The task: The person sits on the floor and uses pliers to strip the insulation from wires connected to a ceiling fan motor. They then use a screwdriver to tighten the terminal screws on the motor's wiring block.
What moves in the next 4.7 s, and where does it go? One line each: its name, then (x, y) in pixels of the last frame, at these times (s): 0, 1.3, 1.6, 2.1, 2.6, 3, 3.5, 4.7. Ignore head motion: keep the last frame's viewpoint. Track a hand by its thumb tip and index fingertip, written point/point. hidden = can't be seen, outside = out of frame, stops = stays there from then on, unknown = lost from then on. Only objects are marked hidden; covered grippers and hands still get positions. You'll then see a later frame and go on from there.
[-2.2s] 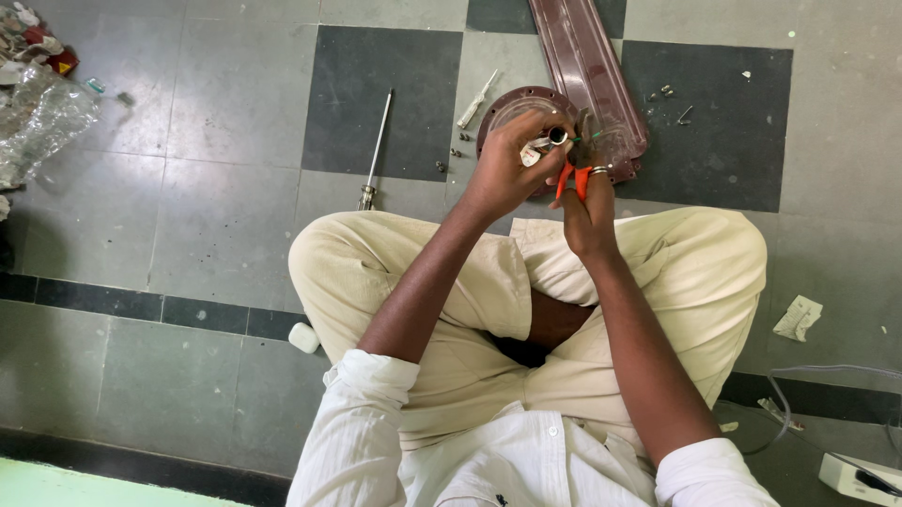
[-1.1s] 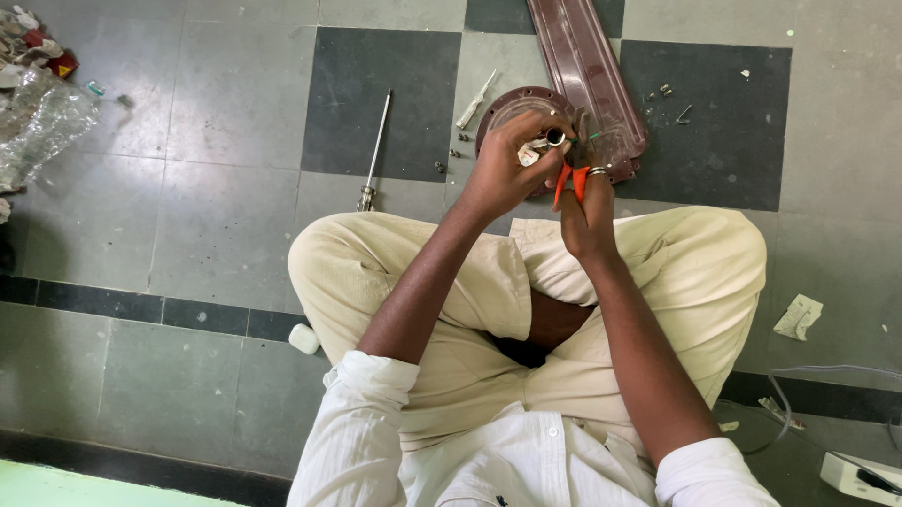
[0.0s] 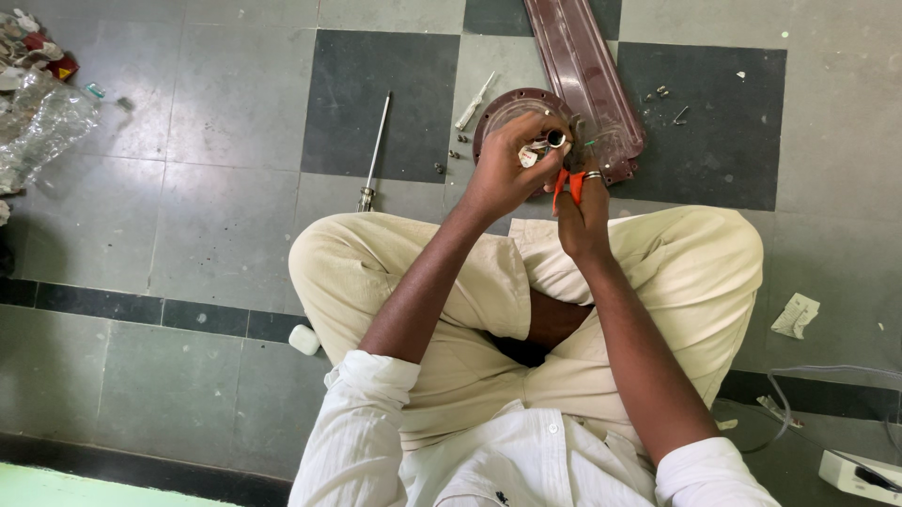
orange-handled pliers: (571, 172) (580, 172) (580, 175) (592, 178) (584, 178) (590, 176) (583, 183) (584, 184)
left hand: (561, 150)/(563, 133) (547, 137)/(550, 121) (548, 135)/(552, 121) (554, 146)/(549, 132) (561, 157)/(563, 138) stops
right hand: (567, 192)/(556, 169) (571, 195)/(563, 165) (571, 201)/(562, 172) (577, 176)/(569, 173) (568, 178)/(560, 173) (573, 178)/(566, 167) (574, 180)/(567, 179) (557, 193)/(560, 187)

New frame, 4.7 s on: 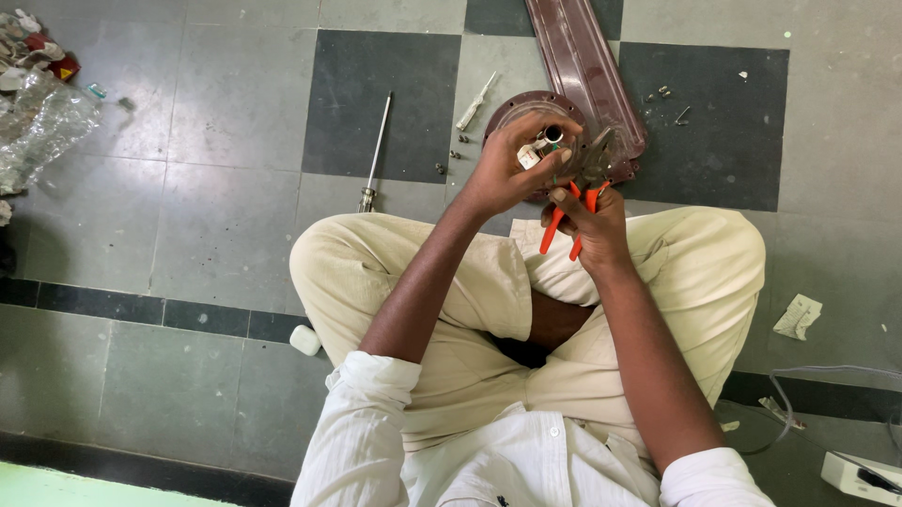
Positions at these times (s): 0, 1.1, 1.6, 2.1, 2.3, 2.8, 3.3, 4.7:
orange-handled pliers: (585, 184) (610, 179) (588, 183) (605, 182) (604, 185) (588, 183) (602, 185) (610, 185)
left hand: (562, 157)/(573, 130) (572, 158)/(575, 132) (566, 161)/(567, 144) (567, 160)/(563, 147) (567, 159)/(564, 145) (566, 162)/(568, 144) (563, 159)/(566, 141) (557, 140)/(557, 114)
right hand: (558, 194)/(562, 188) (578, 173)/(580, 173) (559, 194)/(566, 189) (570, 182)/(575, 180) (569, 183)/(576, 182) (563, 195)/(565, 189) (566, 183)/(571, 181) (641, 233)/(586, 191)

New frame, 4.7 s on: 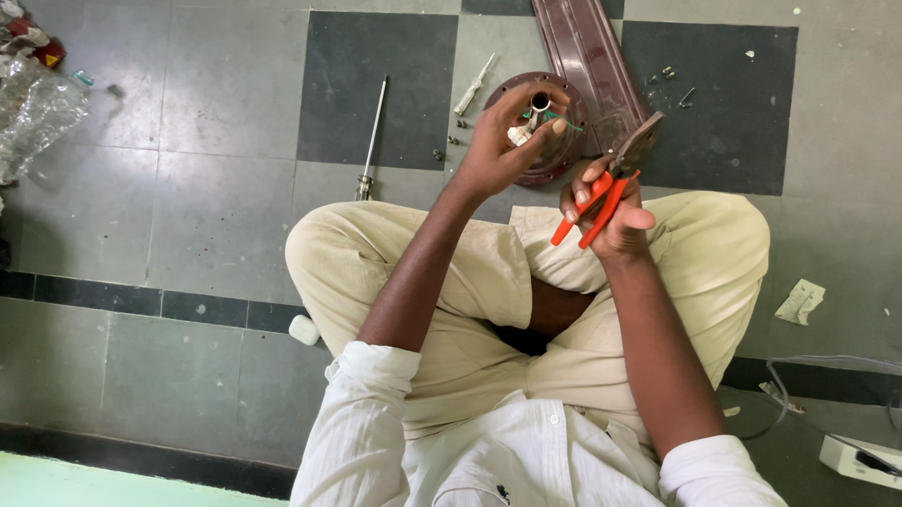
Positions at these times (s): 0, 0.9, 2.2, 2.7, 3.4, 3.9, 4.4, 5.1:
left hand: (561, 125)/(562, 98) (549, 116)/(565, 77) (559, 127)/(566, 67) (554, 120)/(565, 64) (548, 113)/(559, 80) (572, 86)/(569, 78) (557, 83)/(555, 90) (540, 95)/(545, 91)
right hand: (647, 223)/(591, 179) (591, 153)/(580, 166) (603, 150)/(585, 166) (603, 149)/(584, 166) (590, 157)/(578, 164) stops

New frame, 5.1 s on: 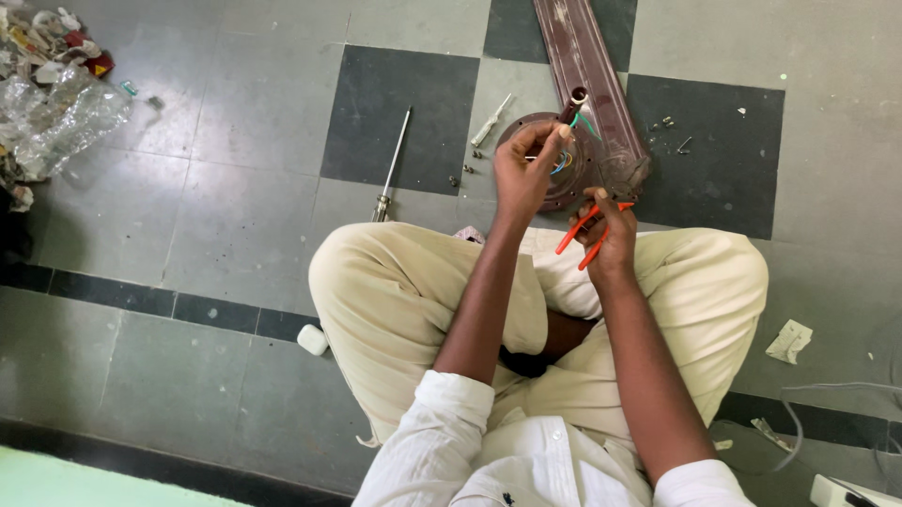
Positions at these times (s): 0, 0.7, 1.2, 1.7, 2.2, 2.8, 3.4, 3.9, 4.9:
orange-handled pliers: (612, 201) (595, 206) (549, 179) (553, 183) (538, 189) stops
left hand: (560, 133)/(564, 131) (599, 196)/(577, 194) (543, 163)/(536, 185) (562, 203)/(554, 204) (557, 209)/(534, 210) stops
right hand: (603, 194)/(587, 195) (571, 212)/(569, 214) (553, 215)/(539, 225) (550, 219)/(551, 230) (542, 232)/(544, 226) stops

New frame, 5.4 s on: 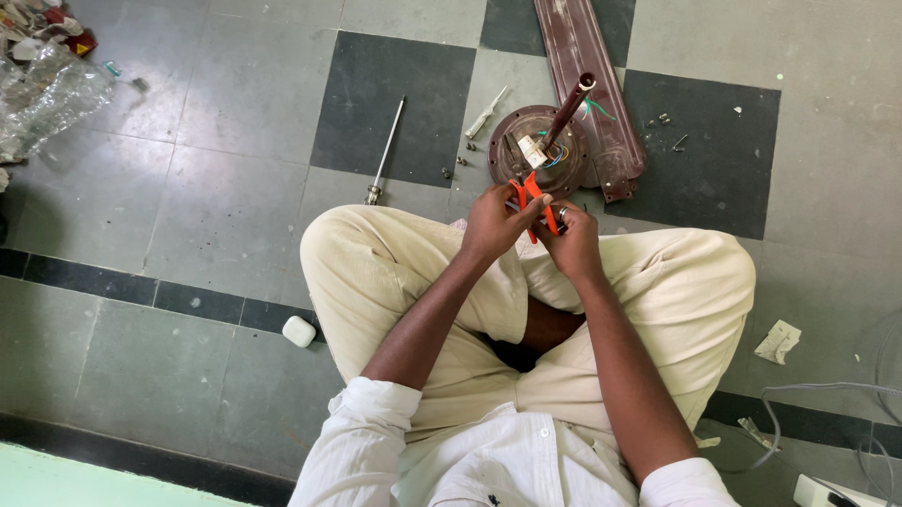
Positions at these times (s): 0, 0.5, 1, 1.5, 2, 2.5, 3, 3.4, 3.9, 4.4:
orange-handled pliers: (524, 183) (525, 183) (525, 182) (525, 181) (522, 182) (517, 175) (513, 174) (509, 172) stops
left hand: (548, 200)/(524, 203) (548, 201)/(525, 203) (548, 200)/(526, 207) (548, 200)/(523, 206) (546, 196)/(530, 202) (535, 188)/(518, 183) (535, 187)/(513, 185) (534, 184)/(511, 184) (528, 180)/(508, 180) (526, 180)/(506, 176)

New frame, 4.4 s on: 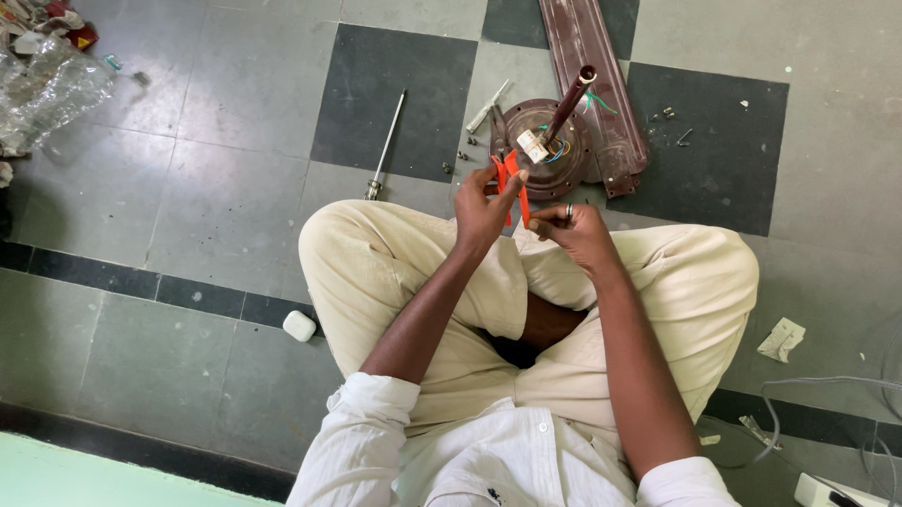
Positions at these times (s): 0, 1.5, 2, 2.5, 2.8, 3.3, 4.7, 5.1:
orange-handled pliers: (505, 162) (517, 161) (517, 163) (518, 163) (518, 164) (521, 167) (409, 116) (417, 124)
left hand: (525, 175)/(505, 170) (537, 179)/(509, 184) (536, 179)/(510, 183) (537, 180)/(509, 184) (538, 180)/(510, 186) (539, 182)/(517, 186) (417, 124)/(396, 114) (419, 140)/(400, 125)
right hand: (528, 225)/(527, 217) (518, 235)/(526, 234) (517, 234)/(522, 234) (517, 236)/(523, 235) (517, 237)/(523, 236) (518, 238)/(526, 237) (527, 197)/(523, 197) (523, 193)/(519, 195)

